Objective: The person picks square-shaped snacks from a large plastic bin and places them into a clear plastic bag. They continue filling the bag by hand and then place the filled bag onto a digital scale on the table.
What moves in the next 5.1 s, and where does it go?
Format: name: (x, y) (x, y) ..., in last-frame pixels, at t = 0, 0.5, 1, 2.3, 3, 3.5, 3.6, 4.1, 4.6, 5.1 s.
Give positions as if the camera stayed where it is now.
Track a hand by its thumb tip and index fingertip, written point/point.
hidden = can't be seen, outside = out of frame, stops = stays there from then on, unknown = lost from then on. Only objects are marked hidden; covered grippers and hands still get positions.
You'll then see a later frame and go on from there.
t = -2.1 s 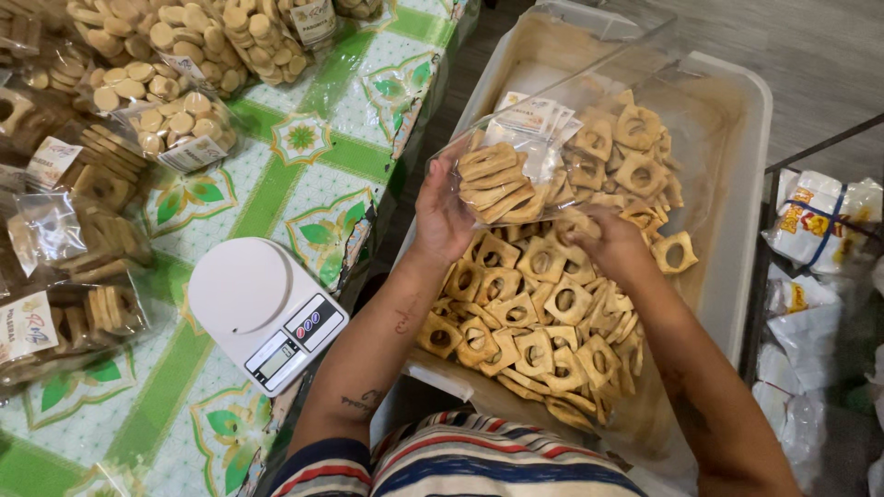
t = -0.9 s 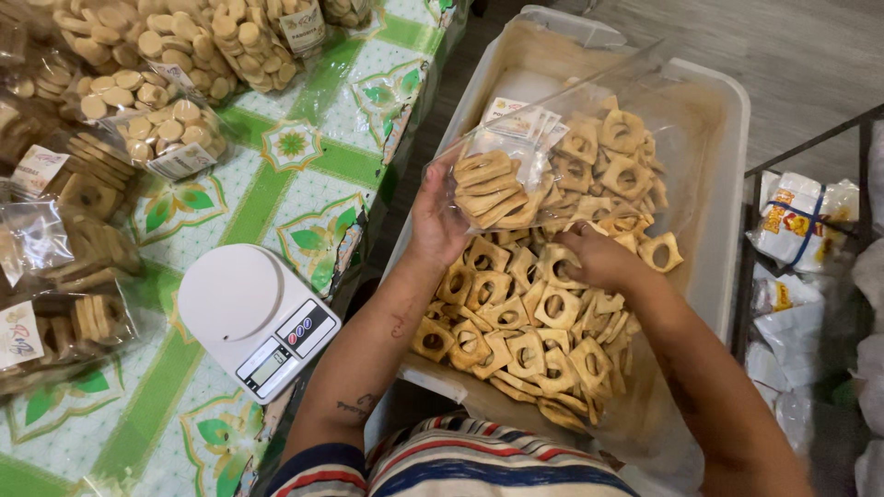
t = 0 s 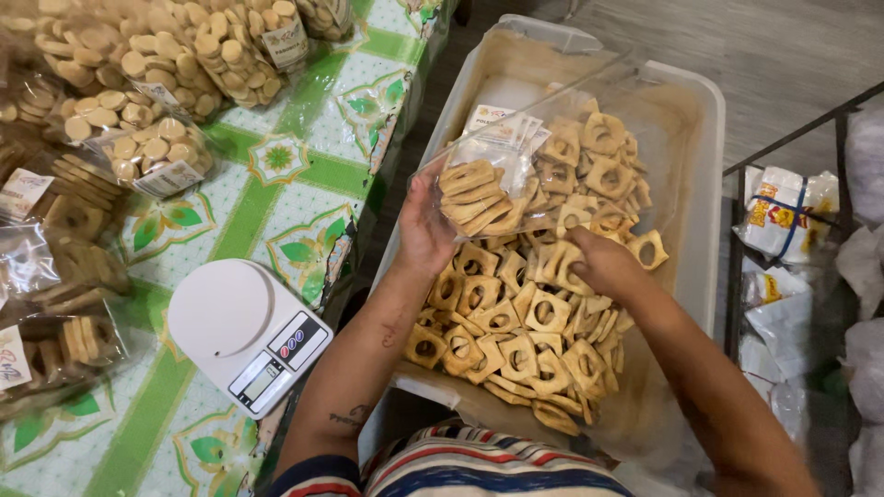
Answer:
clear plastic bag of square biscuits: (495, 189) (498, 192) (505, 204) (546, 261) (570, 285) (558, 302) (561, 291) (567, 274) stops
handful of square biscuits: (562, 264) (561, 270) (738, 193) (604, 272) (590, 272) (537, 309) (534, 297) (545, 300) hidden hidden
left hand: (412, 179)/(458, 153) (420, 179)/(458, 153) (433, 180)/(462, 162) (476, 229)/(516, 200) (522, 241)/(553, 237) (543, 258)/(561, 248) (534, 254)/(553, 231) (533, 276)/(541, 213) (534, 282)/(539, 216) (528, 287)/(536, 213)
right hand: (574, 270)/(570, 240) (559, 280)/(552, 236) (737, 204)/(730, 179) (625, 271)/(607, 243) (617, 278)/(601, 259) (561, 324)/(548, 276) (587, 310)/(574, 266) (582, 308)/(597, 246) (573, 324)/(588, 242) (572, 321)/(584, 241)

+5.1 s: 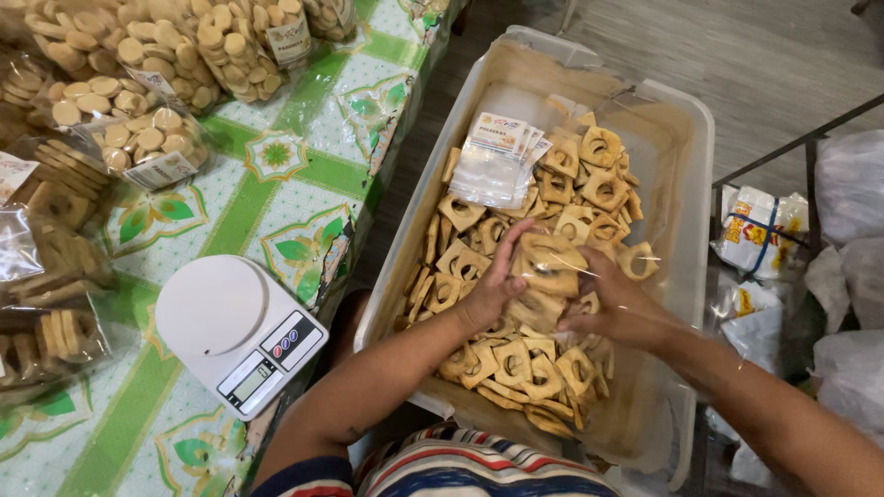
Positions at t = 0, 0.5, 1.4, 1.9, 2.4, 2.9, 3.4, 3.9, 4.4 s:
clear plastic bag of square biscuits: (558, 279) (559, 286) (561, 297) (557, 297) (544, 279) (505, 208) (512, 244) (519, 283) (527, 285)
square biscuit with hole: hidden hidden hidden hidden hidden (599, 265) (673, 224) (668, 277) (629, 334)
left hand: (525, 286)/(531, 216) (516, 275)/(530, 214) (544, 293)/(547, 230) (545, 284)/(535, 231) (532, 263)/(531, 222) (449, 188)/(490, 192) (477, 209)/(508, 225) (491, 230)/(515, 261) (491, 225)/(522, 257)
right hand: (562, 322)/(574, 245) (592, 288)/(581, 252) (582, 312)/(569, 258) (562, 342)/(555, 266) (585, 306)/(570, 261) (609, 259)/(600, 245) (687, 241)/(699, 213) (699, 271)/(690, 248) (655, 334)/(642, 307)

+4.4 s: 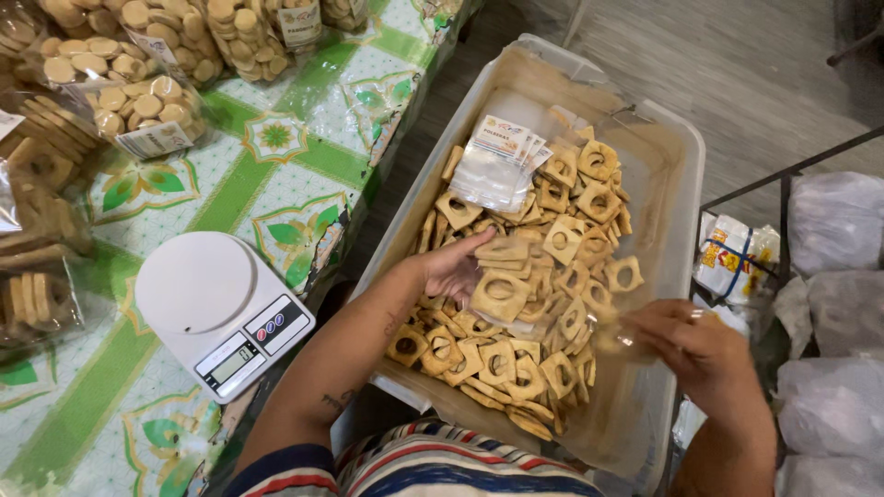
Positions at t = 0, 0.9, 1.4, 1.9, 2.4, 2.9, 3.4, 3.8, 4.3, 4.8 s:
clear plastic bag of square biscuits: (522, 287) (533, 279) (534, 291) (547, 316) (547, 265) (555, 288) (502, 218) (487, 196) (508, 222) (512, 236)
square biscuit with hole: (622, 338) (566, 301) (555, 307) hidden hidden hidden hidden hidden hidden hidden
square biscuit with hole: hidden hidden hidden hidden hidden hidden hidden hidden (692, 218) (634, 262)
left hand: (492, 226)/(517, 259) (507, 249)/(505, 248) (516, 259)/(517, 252) (526, 306)/(552, 255) (492, 267)/(524, 201) (500, 281)/(544, 220) (455, 191)/(488, 193) (442, 194)/(466, 187) (459, 199)/(483, 195) (464, 199)/(497, 203)
right hand: (646, 340)/(636, 313) (602, 304)/(584, 279) (535, 335)/(552, 279) (607, 348)/(565, 311) (630, 303)/(624, 274) (582, 297)/(575, 256) (696, 219)/(684, 194) (616, 267)/(618, 262) (691, 238)/(702, 212) (654, 281)/(656, 257)

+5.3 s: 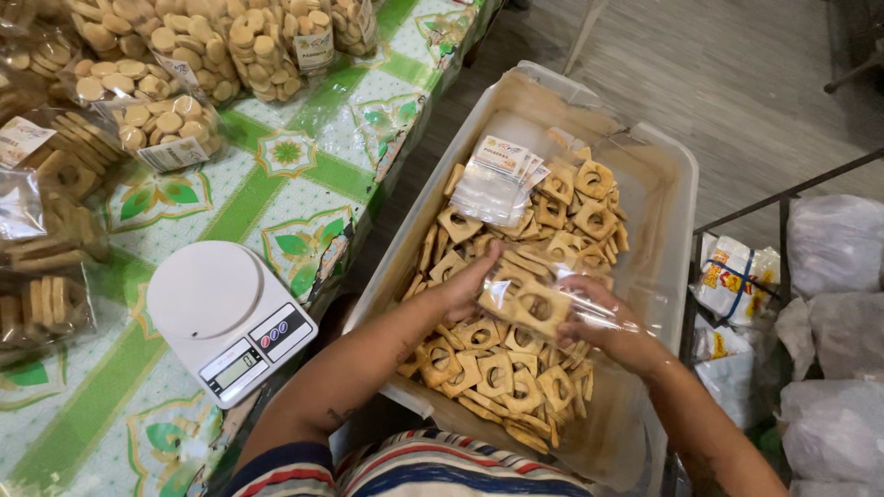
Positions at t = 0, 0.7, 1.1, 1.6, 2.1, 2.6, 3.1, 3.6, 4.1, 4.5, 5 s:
clear plastic bag of square biscuits: (530, 293) (540, 301) (537, 313) (542, 288) (546, 294) (555, 293) (522, 186) (517, 202) (511, 203) (514, 203) (526, 234)
square biscuit with hole: (540, 308) (531, 284) (526, 308) hidden hidden hidden hidden hidden hidden hidden hidden
square biscuit with hole: hidden hidden hidden hidden hidden hidden hidden hidden hidden (584, 233) (640, 253)
left hand: (495, 237)/(528, 252) (507, 256)/(536, 253) (526, 309)/(535, 280) (516, 329)/(520, 226) (525, 342)/(527, 229) (527, 343)/(524, 224) (499, 210)/(471, 156) (480, 210)/(497, 202) (473, 209)/(488, 191) (460, 197)/(500, 192) (489, 222)/(499, 181)
right hand: (561, 328)/(555, 289) (575, 318)/(578, 274) (549, 332)/(547, 286) (578, 314)/(578, 282) (581, 309)/(581, 276) (592, 310)/(595, 266) (643, 228)/(647, 216) (562, 263)/(584, 239) (566, 261)/(593, 239) (588, 235)/(598, 224) (656, 270)/(660, 253)

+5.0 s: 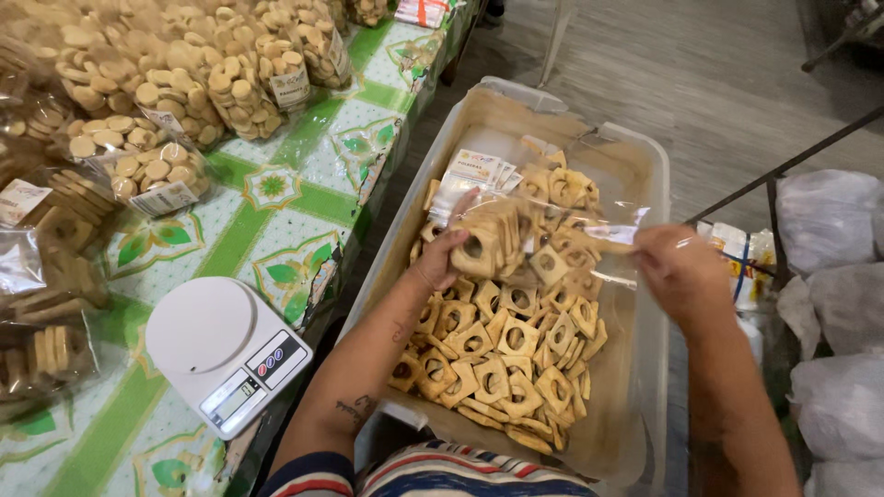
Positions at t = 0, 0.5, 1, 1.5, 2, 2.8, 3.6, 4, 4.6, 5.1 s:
clear plastic bag of square biscuits: (503, 237) (521, 272) (510, 276) (447, 208) (396, 192) stops
square biscuit with hole: (613, 244) (539, 279) (516, 257) hidden hidden hidden hidden hidden hidden hidden
square biscuit with hole: hidden hidden hidden hidden hidden hidden hidden hidden (555, 332) (517, 337)
left hand: (463, 230)/(473, 190) (487, 312)/(499, 206) (498, 281)/(500, 222) (399, 205)/(436, 195) (342, 197)/(387, 175) (344, 194)/(389, 174) (344, 194)/(390, 175) (343, 195)/(389, 174) (341, 195)/(386, 173) (336, 196)/(383, 175)
right hand: (631, 258)/(632, 242) (560, 292)/(545, 279) (545, 281)/(539, 291) (641, 270)/(667, 242) (627, 274)/(648, 251) (626, 268)/(647, 249) (624, 268)/(645, 250) (595, 269)/(632, 231) (572, 270)/(571, 258) (518, 333)/(511, 307)

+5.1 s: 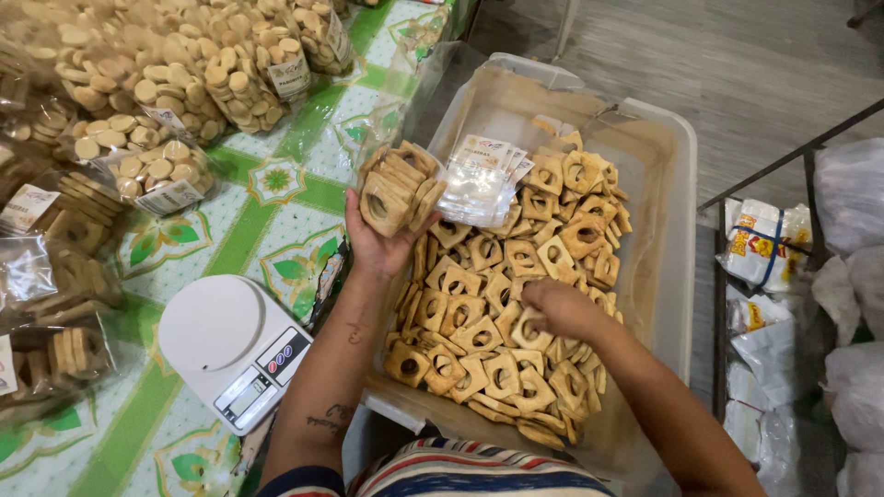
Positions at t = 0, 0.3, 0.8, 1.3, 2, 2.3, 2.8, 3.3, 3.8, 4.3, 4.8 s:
square biscuit with hole: (533, 329) (535, 307) (547, 281) (529, 320) (531, 314) (533, 301) (533, 301) (532, 304) (532, 318) hidden hidden
right hand: (534, 325)/(526, 299) (531, 298)/(524, 276) (538, 279)/(530, 269) (529, 312)/(519, 284) (535, 307)/(519, 283) (551, 282)/(539, 276) (551, 271)/(547, 280) (530, 303)/(532, 286) (529, 316)/(526, 298) (564, 269)/(571, 257) (555, 287)/(563, 280)

